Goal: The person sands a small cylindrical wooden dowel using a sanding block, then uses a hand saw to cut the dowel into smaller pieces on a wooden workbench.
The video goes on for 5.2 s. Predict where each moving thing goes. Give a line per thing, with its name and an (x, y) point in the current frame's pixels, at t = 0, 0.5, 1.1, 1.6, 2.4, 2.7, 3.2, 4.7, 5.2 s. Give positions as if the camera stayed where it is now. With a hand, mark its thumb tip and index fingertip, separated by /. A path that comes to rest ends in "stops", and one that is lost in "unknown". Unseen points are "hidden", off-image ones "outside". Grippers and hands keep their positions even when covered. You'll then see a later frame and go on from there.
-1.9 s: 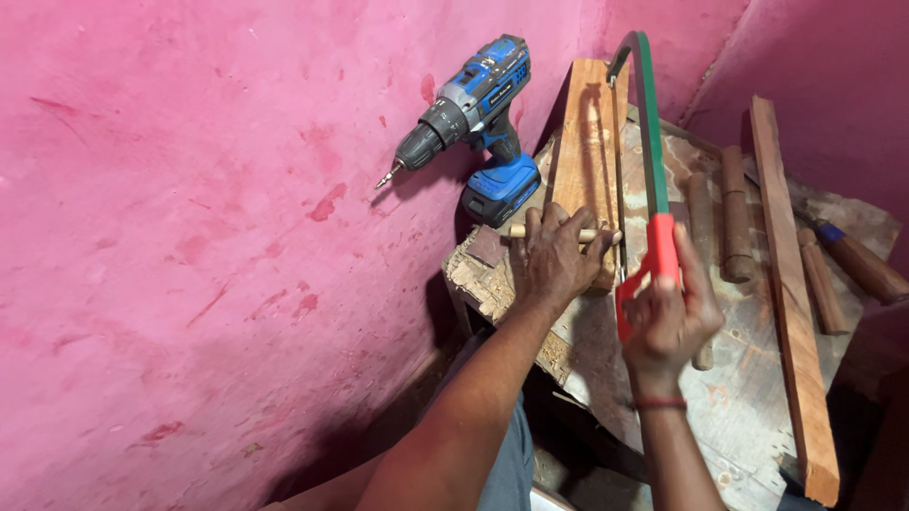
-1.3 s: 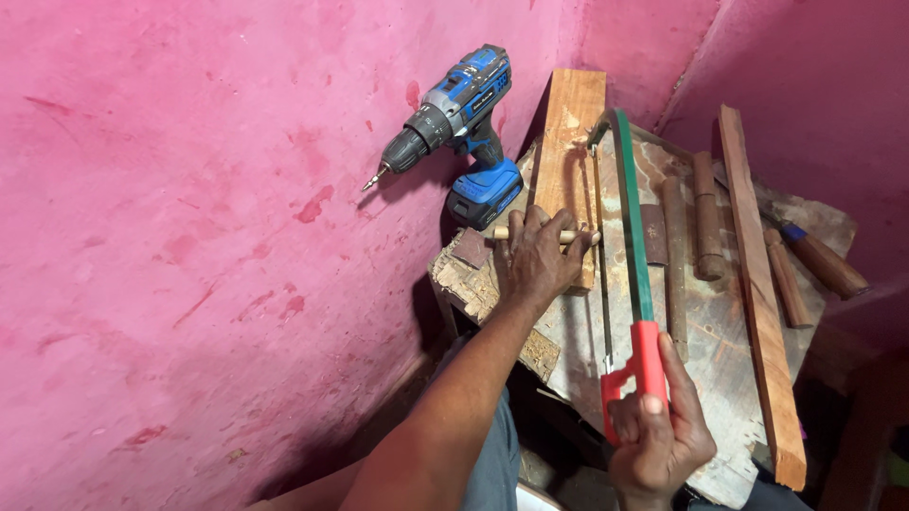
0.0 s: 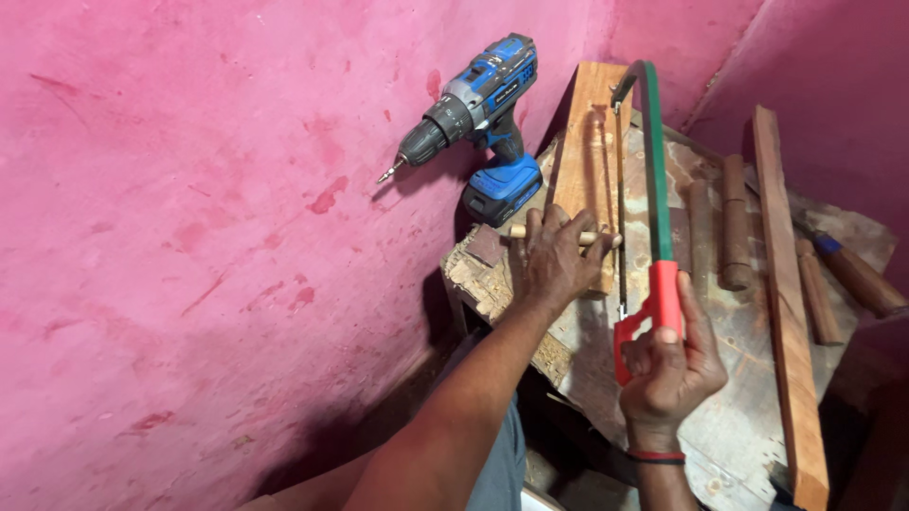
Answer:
green hacksaw with red handle: (660, 227) (666, 299) (661, 174) (672, 297) (664, 249) (666, 273) (660, 187) (667, 302) (661, 227)
right hand: (667, 326)/(682, 279) (677, 413)/(692, 361) (674, 241)/(681, 203) (683, 410)/(698, 357) (681, 346)/(691, 299) (686, 382)/(695, 330) (672, 260)/(677, 217) (683, 423)/(697, 367) (669, 314)/(678, 269)

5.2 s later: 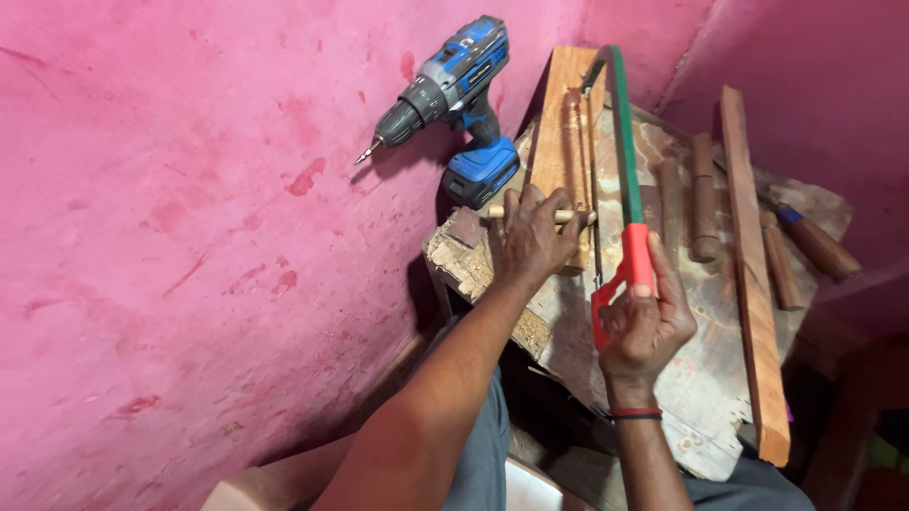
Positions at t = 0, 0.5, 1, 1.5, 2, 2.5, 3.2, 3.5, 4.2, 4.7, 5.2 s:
green hacksaw with red handle: (631, 199) (638, 257) (627, 148) (636, 247) (624, 154) (635, 213) (625, 150) (633, 202) (728, 187) (709, 206) (672, 188)
small pale wooden dowel: (540, 214) (542, 216) (543, 210) (543, 212) (540, 213) (544, 212) (540, 211) (539, 212) (554, 201) (574, 169) (549, 162)
left hand: (578, 221)/(563, 198) (583, 221)/(565, 207) (586, 216)/(563, 204) (583, 221)/(564, 204) (587, 212)/(563, 200) (584, 220)/(566, 201) (585, 215)/(562, 209) (589, 215)/(563, 200) (583, 213)/(571, 194) (593, 178)/(584, 173) (556, 155)/(553, 171)
right hand: (639, 283)/(648, 239) (650, 363)/(664, 311) (637, 210)/(645, 173) (650, 350)/(662, 300) (636, 219)/(643, 179) (645, 302)/(655, 257) (632, 212)/(640, 175) (650, 284)/(658, 245) (751, 275)/(746, 224) (738, 290)/(722, 242) (657, 270)/(689, 231)

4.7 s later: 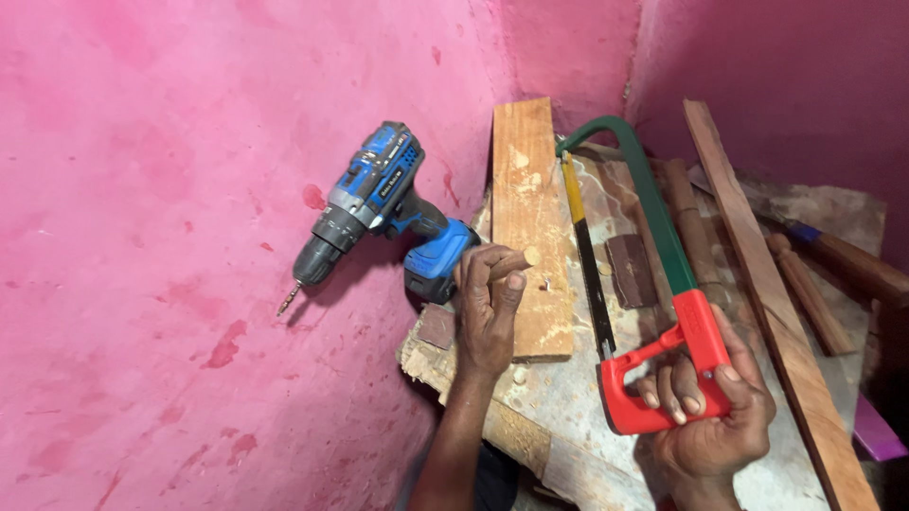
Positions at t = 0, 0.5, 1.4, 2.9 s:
green hacksaw with red handle: (673, 267) (623, 257) (745, 259) (822, 297)
small pale wooden dowel: (504, 265) (479, 259) (576, 294) (593, 282)
left hand: (523, 275)/(521, 262) (480, 256)/(491, 263) (599, 290)/(581, 299) (612, 286)/(583, 280)
right hand: (731, 371)/(702, 304) (628, 362)/(657, 300) (765, 330)/(754, 335) (861, 379)/(860, 360)

